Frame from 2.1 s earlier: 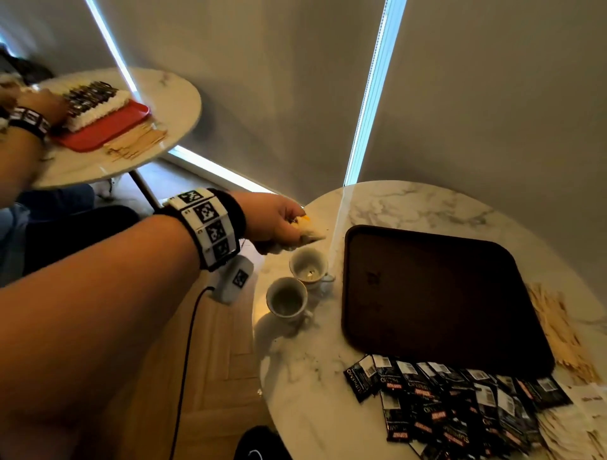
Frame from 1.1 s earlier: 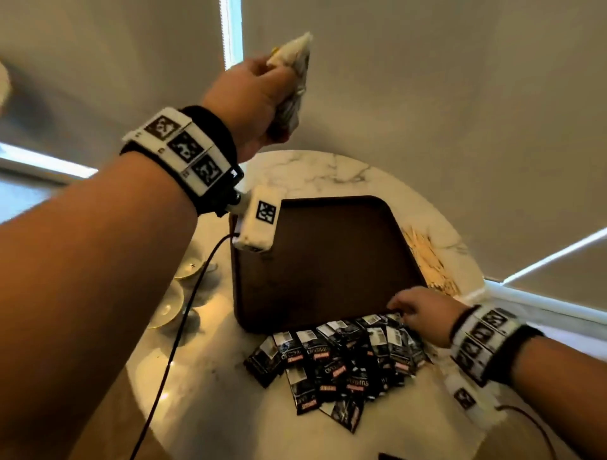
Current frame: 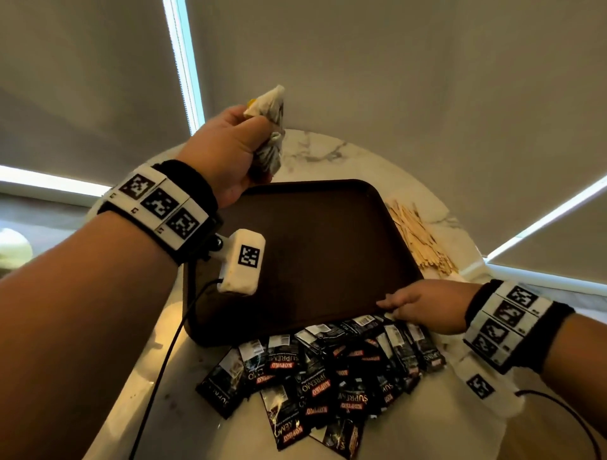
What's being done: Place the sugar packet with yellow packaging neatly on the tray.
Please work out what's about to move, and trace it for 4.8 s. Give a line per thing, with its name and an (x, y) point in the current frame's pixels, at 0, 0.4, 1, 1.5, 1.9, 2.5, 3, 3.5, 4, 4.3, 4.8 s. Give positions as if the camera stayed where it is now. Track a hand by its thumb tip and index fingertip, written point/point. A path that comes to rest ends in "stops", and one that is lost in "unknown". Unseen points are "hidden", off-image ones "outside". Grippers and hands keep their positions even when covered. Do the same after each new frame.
bunch of tea bags: (268, 130) (270, 163) (227, 199) (225, 216) (236, 232) (223, 224) (227, 224) (226, 230) (222, 228) (210, 215) (173, 202)
tea bag with yellow tag: hidden hidden hidden hidden hidden (222, 224) (225, 224) (234, 236) (237, 235) (257, 218) (239, 227)
tea bag with yellow tag: hidden hidden hidden hidden hidden hidden hidden hidden hidden (210, 204) (169, 182)
left hand: (274, 132)/(274, 119) (277, 162)/(277, 151) (228, 201)/(226, 185) (231, 219)/(233, 211) (249, 241)/(252, 222) (238, 229)/(226, 200) (231, 214)/(232, 212) (228, 223)/(230, 216) (218, 212)/(221, 214) (195, 202)/(197, 199) (156, 189)/(152, 183)
right hand: (390, 312)/(373, 303) (398, 318)/(374, 316) (385, 321)/(371, 321) (368, 289)/(362, 285) (225, 232)/(232, 228) (226, 216)/(223, 208) (229, 217)/(223, 217) (230, 210)/(232, 210) (251, 210)/(245, 207) (264, 200)/(259, 194) (256, 211)/(239, 216)

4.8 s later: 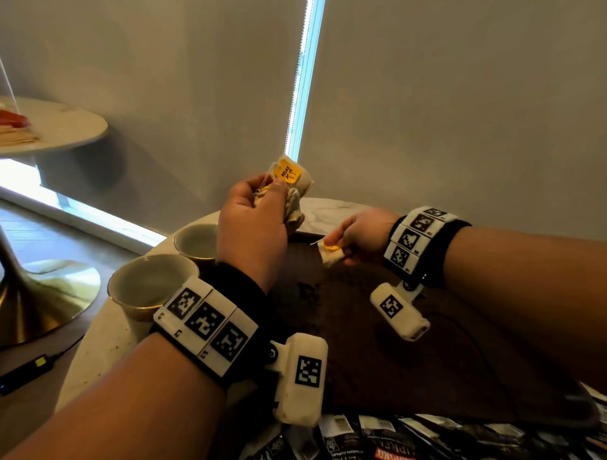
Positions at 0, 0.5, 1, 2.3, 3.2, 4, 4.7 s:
bunch of tea bags: (286, 197) (289, 203) (289, 202) (304, 223) (282, 196) stops
tea bag with yellow tag: (331, 252) (308, 250) (305, 251) (309, 251) (309, 251) hidden hidden
tea bag with yellow tag: (291, 175) (292, 178) (293, 177) (320, 198) (334, 219) (306, 253) (306, 249)
left hand: (278, 179)/(275, 174) (283, 178)/(276, 174) (280, 182)/(276, 176) (301, 195)/(300, 196) (273, 179)/(268, 171) stops
right hand: (346, 248)/(330, 247) (328, 250)/(312, 245) (315, 273)/(301, 258) (324, 198)/(323, 189) (343, 221)/(331, 217) (319, 259)/(309, 251) (307, 280)/(305, 275)

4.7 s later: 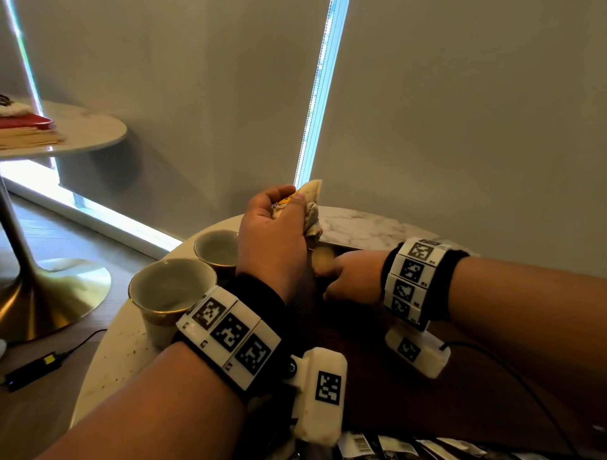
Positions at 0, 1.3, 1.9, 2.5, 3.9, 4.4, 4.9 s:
bunch of tea bags: (305, 209) (329, 231) (313, 226) (305, 220) stops
tea bag with yellow tag: hidden (330, 202) (345, 196) (343, 215) (326, 265) stops
left hand: (298, 190)/(294, 184) (335, 206)/(325, 197) (307, 218)/(309, 197) (296, 216)/(303, 198) (296, 211)/(298, 195) (296, 213)/(298, 196) (299, 218)/(301, 196)
right hand: (323, 291)/(320, 285) (338, 213)/(336, 205) (354, 209)/(355, 198) (354, 213)/(338, 205) (345, 272)/(329, 262) (336, 279)/(319, 269) (330, 288)/(314, 284)

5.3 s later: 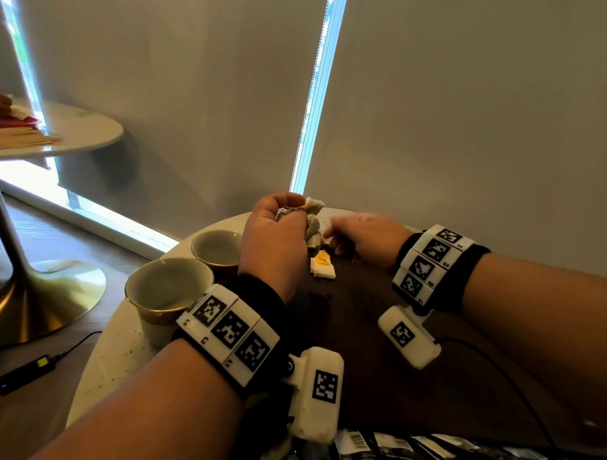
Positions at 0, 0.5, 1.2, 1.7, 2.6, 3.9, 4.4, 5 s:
bunch of tea bags: (309, 220) (319, 237) (321, 240) (320, 246) (311, 242) (306, 226) stops
tea bag with yellow tag: hidden (313, 213) (316, 211) (326, 211) (345, 208) (329, 263) (321, 266) (321, 268)
left hand: (302, 217)/(307, 198) (315, 219)/(301, 192) (322, 219)/(316, 205) (330, 222)/(320, 209) (299, 238)/(311, 219) (299, 191)/(302, 198) (298, 198)/(303, 201) (298, 199)/(303, 200)
right hand: (330, 220)/(323, 238) (318, 211)/(319, 212) (323, 211)/(319, 210) (329, 206)/(327, 205) (348, 204)/(356, 189) (349, 270)/(327, 255) (338, 276)/(319, 261) (338, 258)/(324, 256)

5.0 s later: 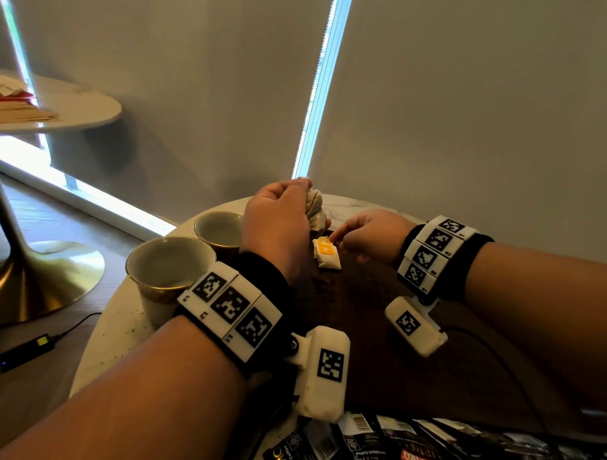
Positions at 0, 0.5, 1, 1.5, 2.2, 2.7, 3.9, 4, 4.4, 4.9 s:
bunch of tea bags: (314, 210) (311, 209) (313, 214) (314, 228) (319, 225) (324, 233) (290, 195) (287, 191) (289, 194) (292, 197)
plain white tea bag: hidden hidden hidden (314, 212) (341, 184) (337, 203) (304, 236) (304, 235) (300, 234) (306, 235)
left hand: (305, 181)/(310, 182) (286, 161)/(312, 182) (260, 155)/(318, 182) (271, 165)/(317, 196) (322, 175)/(324, 193) (327, 195)/(329, 196) unknown
right hand: (343, 244)/(329, 241) (329, 271)/(310, 263) (341, 220)/(328, 216) (312, 219)/(310, 208) (346, 183)/(337, 195) (340, 188)/(343, 181) (308, 223)/(309, 220) (306, 219)/(311, 217) (308, 247)/(299, 245) (314, 191)/(311, 196)

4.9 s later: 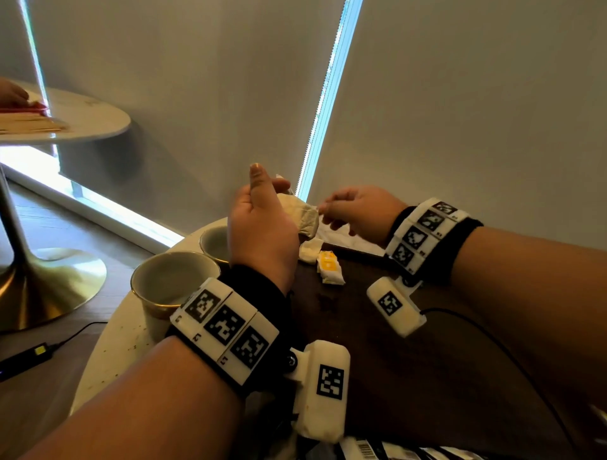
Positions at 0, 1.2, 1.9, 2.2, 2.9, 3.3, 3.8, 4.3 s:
bunch of tea bags: (299, 215) (310, 229) (315, 240) (292, 217) (290, 217) (290, 219) (290, 221) (290, 213)
plain white tea bag: hidden (330, 200) (335, 225) (337, 222) (307, 251) stops
left hand: (244, 158)/(285, 176) (310, 193)/(314, 199) (331, 202)/(328, 212) (256, 160)/(286, 179) (248, 157)/(282, 179) (239, 156)/(286, 174) (225, 163)/(298, 179) (233, 167)/(301, 184)
right hand: (319, 208)/(316, 212) (342, 211)/(333, 212) (347, 222)/(336, 218) (350, 215)/(336, 211) (320, 244)/(305, 239) (322, 244)/(308, 243) (322, 215)/(312, 213) (301, 241)/(298, 223)

